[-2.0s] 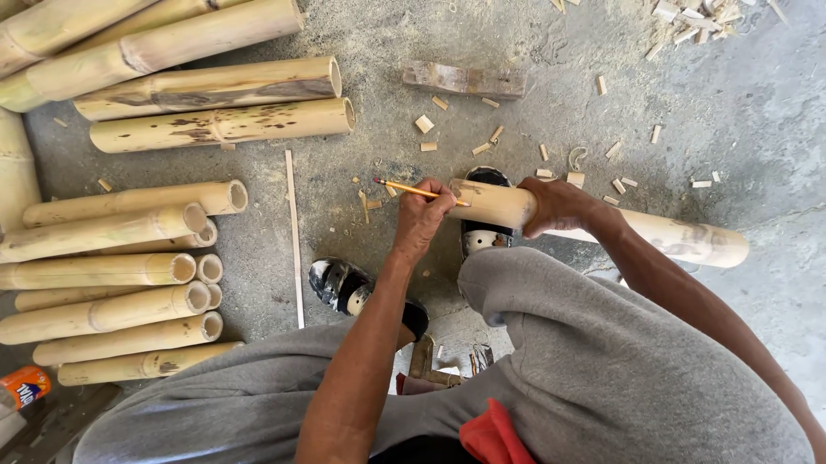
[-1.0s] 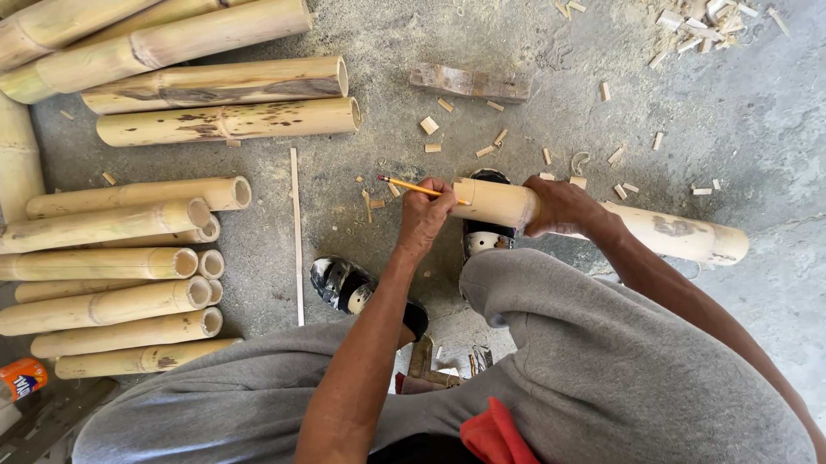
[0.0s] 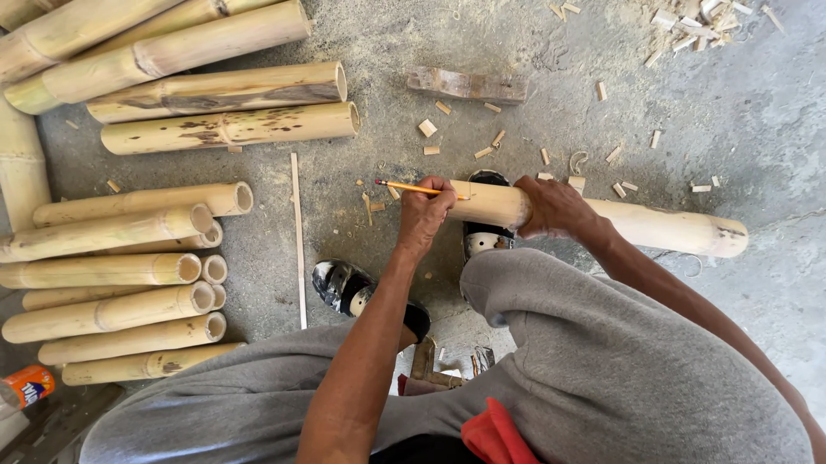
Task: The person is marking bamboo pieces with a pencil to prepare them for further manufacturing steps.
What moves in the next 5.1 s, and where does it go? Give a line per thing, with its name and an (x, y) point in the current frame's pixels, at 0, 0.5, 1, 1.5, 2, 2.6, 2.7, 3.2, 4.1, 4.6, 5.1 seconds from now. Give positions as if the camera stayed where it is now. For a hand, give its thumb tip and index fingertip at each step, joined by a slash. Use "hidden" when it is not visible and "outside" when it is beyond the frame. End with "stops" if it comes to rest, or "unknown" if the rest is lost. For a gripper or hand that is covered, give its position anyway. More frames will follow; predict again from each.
yellow pencil: (422, 189) (420, 193) (420, 210) (409, 214) (437, 214) (437, 208) (434, 203) (443, 181) (442, 177) (445, 176) (443, 183)
bamboo tube: (596, 218) (597, 213) (597, 214) (607, 174) (591, 151) (598, 227) (597, 223) (614, 226) (616, 224) (616, 224) (624, 215)
left hand: (454, 194)/(453, 195) (453, 197)/(452, 199) (449, 212)/(447, 214) (432, 207)/(436, 202) (447, 189)/(447, 175) (453, 199)/(459, 191) (452, 196)/(458, 188) (464, 171)/(469, 168) (473, 181)/(473, 181) (474, 182)/(474, 183) (473, 193)/(472, 194)
right hand: (521, 238)/(517, 192) (525, 231)/(512, 189) (524, 234)/(514, 190) (605, 211)/(631, 162) (629, 190)/(667, 157) (595, 249)/(607, 258) (559, 235)/(583, 222) (541, 225)/(544, 190) (540, 226)/(544, 192) (538, 231)/(543, 193) (539, 225)/(541, 179)

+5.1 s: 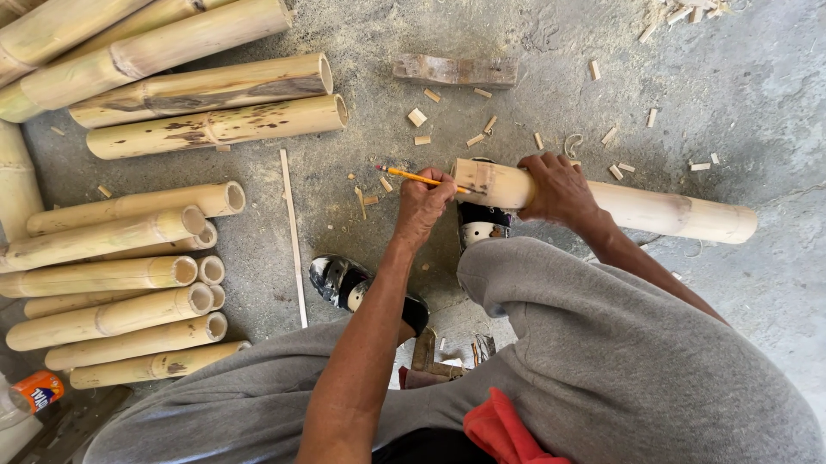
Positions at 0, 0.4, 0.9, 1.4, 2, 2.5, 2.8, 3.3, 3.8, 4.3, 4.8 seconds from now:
yellow pencil: (423, 179) (421, 181) (421, 177) (419, 190) (424, 182) (423, 195) (422, 189) (423, 189) (413, 189) (421, 179) (414, 195)
bamboo tube: (605, 205) (597, 221) (597, 213) (600, 208) (599, 220) (601, 208) (598, 223) (601, 216) (600, 207) stops
right hand: (523, 218)/(523, 171) (516, 229)/(518, 187) (522, 227)/(516, 186) (514, 227)/(512, 176) (510, 240)/(506, 190) (508, 227)/(511, 176) (504, 243)/(505, 192) (507, 236)/(505, 189) (516, 226)/(515, 179) stops

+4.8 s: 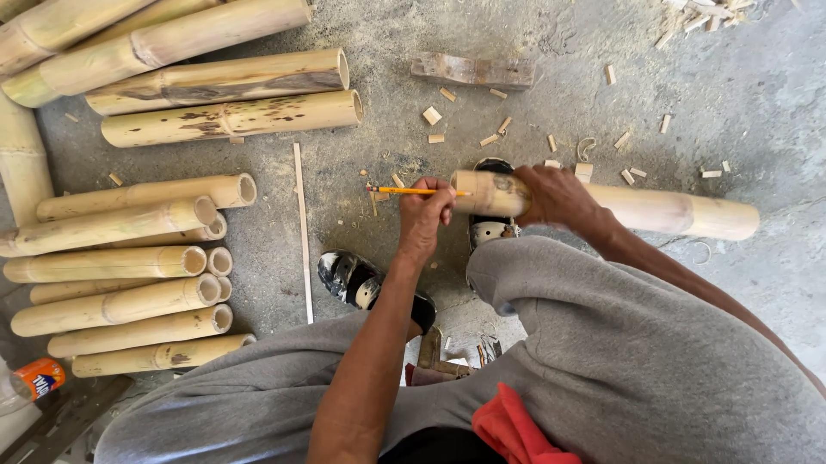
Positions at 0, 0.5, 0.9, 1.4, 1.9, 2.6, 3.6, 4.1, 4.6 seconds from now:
yellow pencil: (418, 191) (423, 182) (424, 179) (426, 184) (428, 182) (447, 215) (414, 213) (392, 212) (337, 248)
bamboo tube: (604, 206) (600, 215) (602, 213) (605, 212) (605, 208) (602, 175) (430, 123) (433, 113) (447, 113)
left hand: (452, 191)/(450, 192) (455, 185)/(454, 184) (456, 184)/(456, 183) (456, 189)/(457, 189) (457, 189)/(458, 190) (468, 227)/(450, 192) (452, 182)/(453, 173) (402, 205)/(416, 195) (364, 225)/(384, 188)
right hand: (513, 222)/(515, 176) (512, 240)/(511, 187) (510, 240)/(512, 186) (515, 234)/(513, 185) (521, 230)/(514, 183) (508, 208)/(505, 182) (481, 137)/(453, 158) (461, 130)/(433, 145) (488, 141)/(440, 152)

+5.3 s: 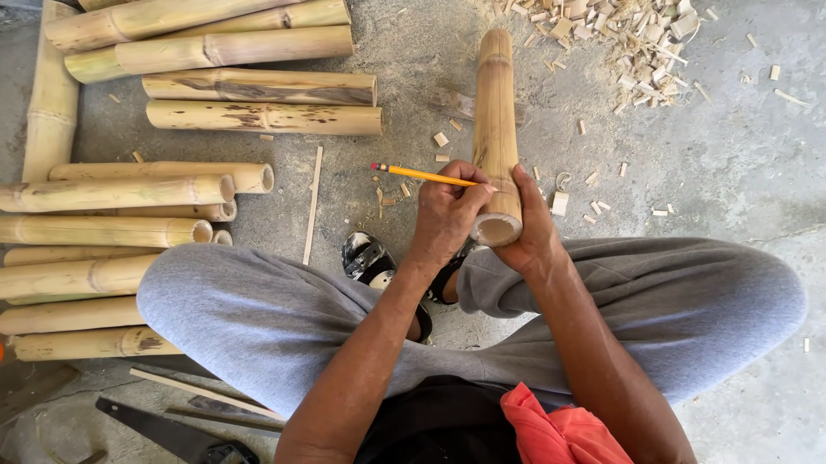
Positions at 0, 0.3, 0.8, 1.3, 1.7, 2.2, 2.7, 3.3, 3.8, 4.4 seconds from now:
yellow pencil: (434, 178) (443, 174) (439, 185) (430, 185) (429, 184) (431, 187) (428, 188) (450, 176) (452, 179) (448, 184)
left hand: (489, 186)/(486, 187) (492, 188)/(487, 194) (488, 206)/(484, 211) (483, 193)/(481, 194) (484, 191)/(482, 195) (484, 197)/(483, 203) (483, 200)/(482, 205) (499, 198)/(493, 197) (496, 203)/(491, 205) (494, 206)/(488, 212)
right hand: (522, 170)/(484, 175) (522, 173)/(485, 178) (521, 172)/(482, 179) (529, 174)/(488, 175) (529, 174)/(486, 175) (529, 174)/(487, 175) (526, 176)/(486, 178) (516, 175)/(478, 182) (511, 176)/(479, 184) (507, 176)/(475, 186)

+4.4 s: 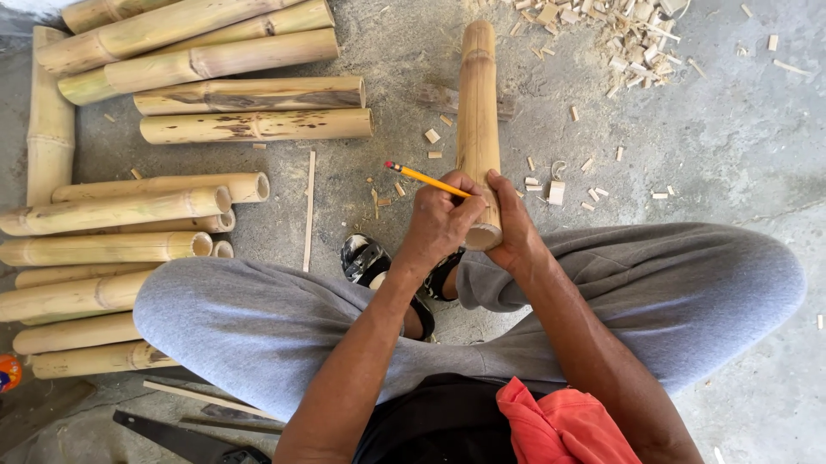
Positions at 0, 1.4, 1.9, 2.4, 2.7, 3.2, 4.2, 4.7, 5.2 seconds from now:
yellow pencil: (435, 183) (454, 224) (448, 223) (463, 219) (462, 222) (465, 220) (464, 220) (463, 219) (445, 199)
bamboo tube: (479, 133) (475, 106) (474, 105) (483, 86) stops
left hand: (482, 202)/(476, 210) (487, 176)/(477, 172) (484, 178)/(473, 177) (490, 175)/(478, 167) (491, 172)/(479, 166) (493, 172)/(481, 166) (495, 175)/(483, 169) (493, 171)/(482, 167) (472, 141)/(462, 120)
right hand: (494, 174)/(464, 185) (510, 126)/(469, 140) (509, 124)/(468, 137) (525, 82)/(475, 91) (529, 78)/(477, 87) (530, 80)/(479, 88) (533, 77)/(481, 85) (532, 78)/(482, 84) (524, 75)/(478, 91)

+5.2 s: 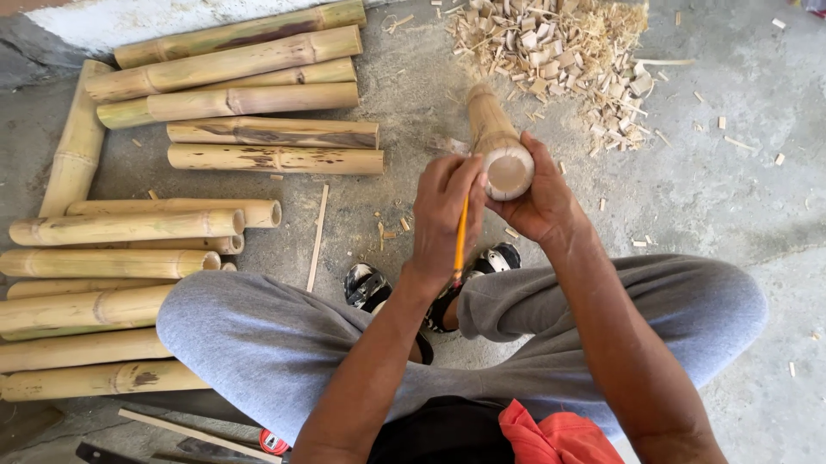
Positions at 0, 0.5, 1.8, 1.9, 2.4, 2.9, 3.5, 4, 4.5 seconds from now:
yellow pencil: (462, 232) (434, 244) (427, 204) (430, 200) (439, 191) (436, 196) (436, 199) (418, 207) (420, 205)
bamboo tube: (496, 139) (469, 148) (482, 164) stops
left hand: (488, 183)/(480, 165) (460, 214)/(455, 209) (475, 203)/(477, 198) (479, 204)/(479, 202) (482, 202)/(481, 208) (480, 207)/(478, 217) (480, 210)/(477, 222) (467, 210)/(468, 212) (467, 208)/(467, 211)
right hand: (529, 133)/(489, 144) (493, 150)/(457, 161) (508, 180)/(473, 187) (507, 181)/(472, 189) (504, 186)/(469, 193) stops

